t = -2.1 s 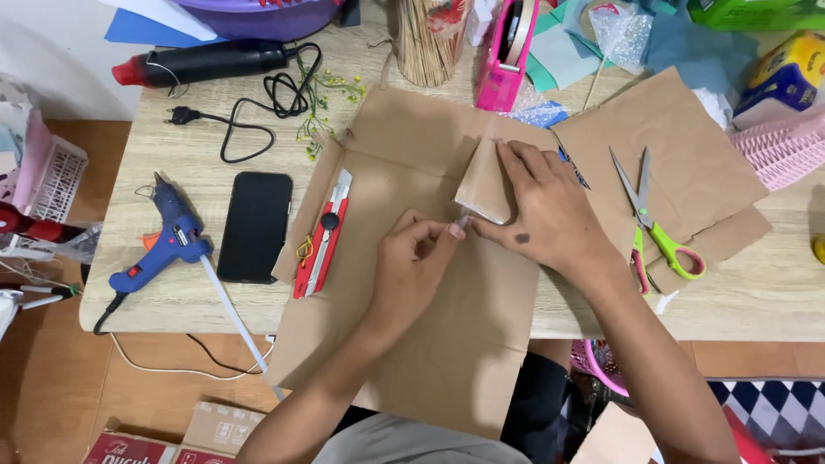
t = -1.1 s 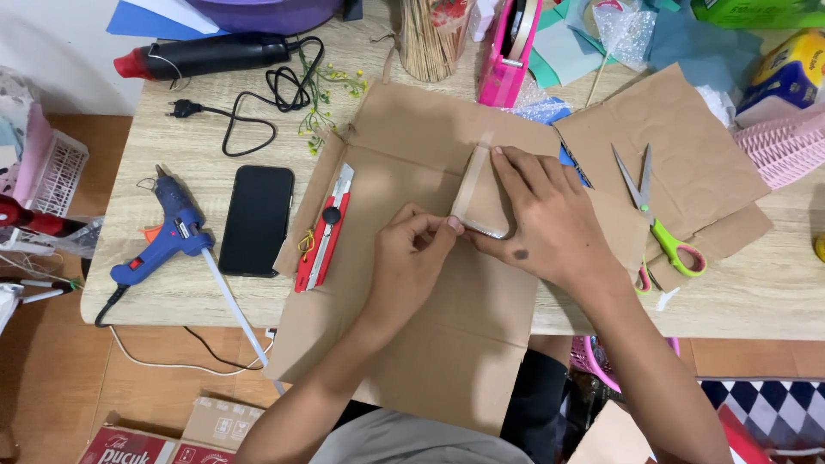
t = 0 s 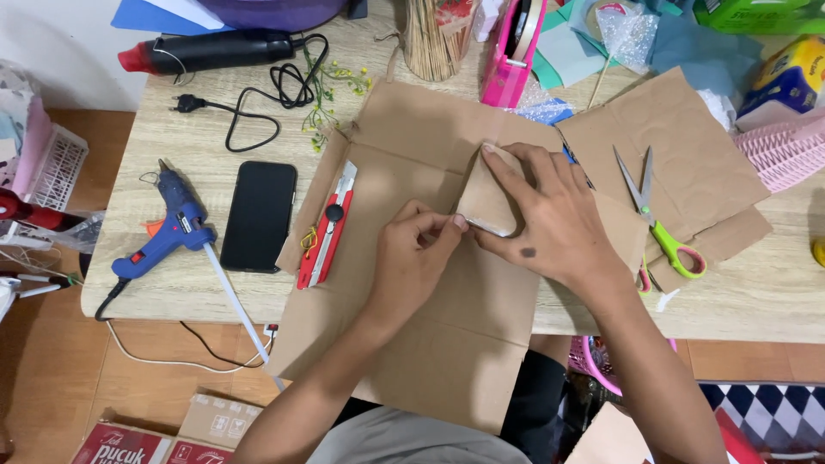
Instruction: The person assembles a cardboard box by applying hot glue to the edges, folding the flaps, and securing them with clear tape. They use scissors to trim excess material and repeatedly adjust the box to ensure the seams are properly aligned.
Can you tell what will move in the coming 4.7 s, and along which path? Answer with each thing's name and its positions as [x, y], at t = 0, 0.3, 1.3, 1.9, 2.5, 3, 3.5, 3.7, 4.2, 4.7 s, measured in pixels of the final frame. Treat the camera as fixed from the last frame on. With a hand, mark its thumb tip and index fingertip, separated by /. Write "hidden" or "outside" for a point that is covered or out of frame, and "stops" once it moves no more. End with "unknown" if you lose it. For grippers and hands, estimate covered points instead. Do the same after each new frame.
folded cardboard box: [490, 196] [489, 196] [503, 195] [497, 199] [491, 195] [531, 211] [575, 235] [564, 233] [554, 234] [549, 235]
left hand: [456, 219]/[464, 230] [455, 216]/[458, 227] [464, 227]/[447, 215] [482, 173]/[485, 185] [468, 185]/[468, 200] [484, 139]/[492, 156] [511, 181]/[515, 198] [488, 198]/[500, 213] [472, 209]/[487, 213] [469, 209]/[483, 212]
right hand: [474, 235]/[486, 152] [473, 234]/[484, 154] [486, 235]/[489, 149] [485, 243]/[512, 157] [482, 238]/[506, 157] [538, 110]/[543, 83] [527, 79]/[531, 75] [542, 97]/[542, 100] [510, 132]/[506, 147] [502, 140]/[498, 150]

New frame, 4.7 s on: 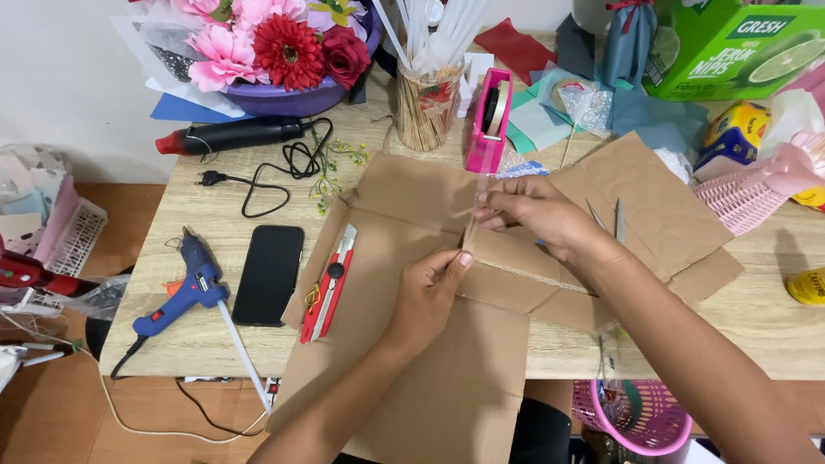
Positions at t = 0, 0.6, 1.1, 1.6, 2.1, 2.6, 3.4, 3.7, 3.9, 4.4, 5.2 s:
folded cardboard box: [531, 280] [521, 276] [544, 258] [527, 247] [506, 250] [500, 249] [500, 252] [504, 251] [502, 251] [501, 249] [502, 243]
left hand: [456, 259]/[470, 261] [471, 222]/[474, 256] [483, 209]/[487, 234] [457, 221]/[457, 248] [453, 205]/[458, 223] [458, 185]/[460, 198] [456, 178]/[462, 192] [464, 188]/[469, 200] [462, 189]/[466, 199] [451, 186]/[459, 204] [454, 181]/[463, 195]
right hand: [481, 198]/[479, 207] [476, 213]/[473, 218] [511, 175]/[507, 200] [506, 171]/[500, 171] [477, 190]/[467, 194] [480, 188]/[466, 194] [482, 185]/[469, 191] [485, 183]/[476, 195] [485, 183]/[476, 194] [479, 189]/[469, 199] [473, 177]/[470, 179]

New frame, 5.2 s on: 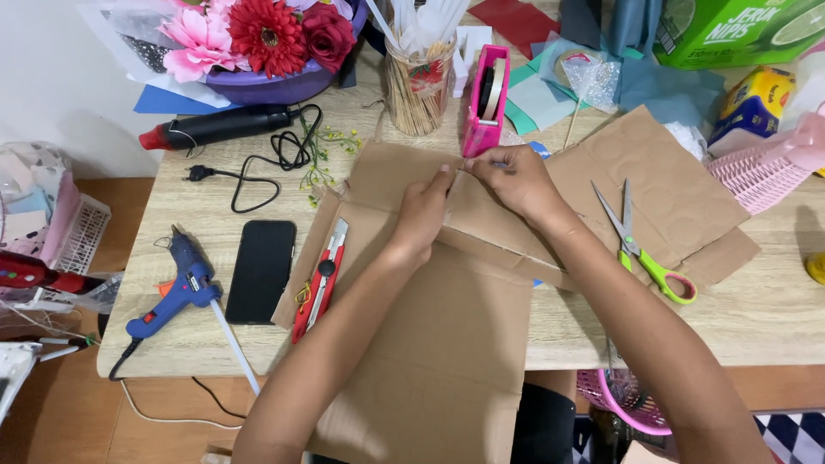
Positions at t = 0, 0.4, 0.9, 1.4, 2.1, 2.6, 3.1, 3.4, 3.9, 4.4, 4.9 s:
folded cardboard box: [500, 232] [501, 232] [509, 213] [526, 240] [523, 242] [525, 238] [526, 233] [522, 232] [522, 232] [522, 229] [553, 344]
left hand: [447, 168]/[459, 182] [448, 174]/[456, 186] [462, 172]/[476, 176] [458, 205]/[473, 209] [470, 198]/[476, 190] [467, 197]/[475, 190] [469, 202]/[481, 194] [470, 204]/[480, 195] [472, 201]/[483, 192] [471, 196]/[481, 189] [487, 310]/[503, 294]
right hand: [468, 163]/[466, 165] [466, 163]/[464, 164] [505, 135]/[504, 119] [504, 140]/[515, 124] [476, 162]/[493, 118] [477, 168]/[507, 127] [476, 145]/[509, 106] [479, 147]/[510, 131] [484, 140]/[486, 141] [497, 138]/[508, 144] [622, 182]/[595, 178]

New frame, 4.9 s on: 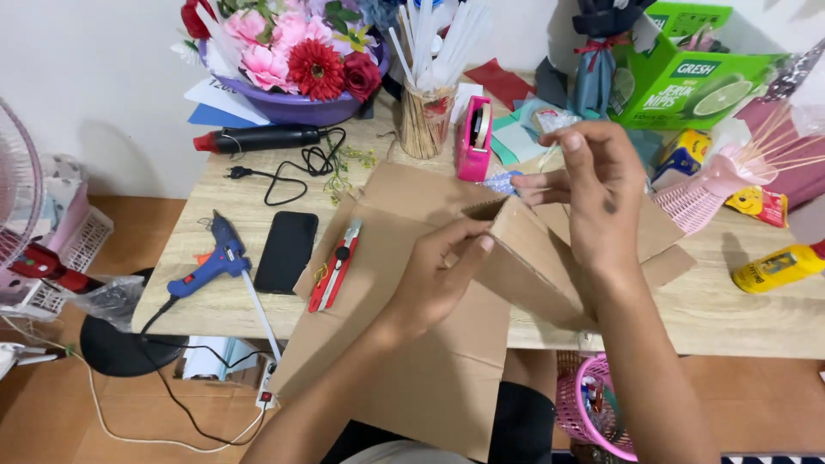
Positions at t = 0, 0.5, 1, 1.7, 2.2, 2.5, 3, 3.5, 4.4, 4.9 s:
folded cardboard box: [535, 264] outside outside outside outside outside outside outside outside outside
strip of clear tape: [531, 174] [566, 443] outside outside outside outside outside outside outside outside
left hand: [488, 239]/[499, 232] outside outside outside outside outside outside outside outside outside
right hand: [577, 135]/[561, 137] [662, 441]/[632, 414] outside outside/[509, 457] outside outside outside outside outside outside

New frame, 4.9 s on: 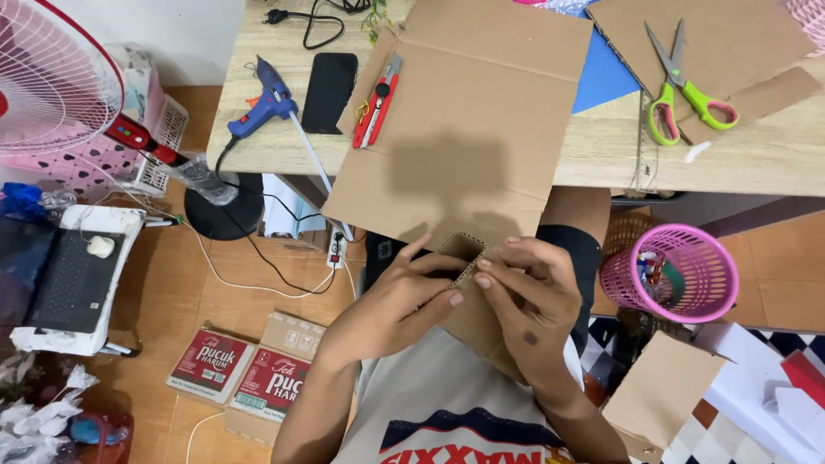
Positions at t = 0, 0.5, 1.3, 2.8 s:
left hand: [462, 294]/[445, 320] [472, 285]/[490, 272] [461, 282]/[481, 284] [452, 263]/[428, 292]
right hand: [479, 268]/[482, 257] [470, 273]/[477, 265] [476, 265]/[482, 260] [456, 315]/[465, 237]

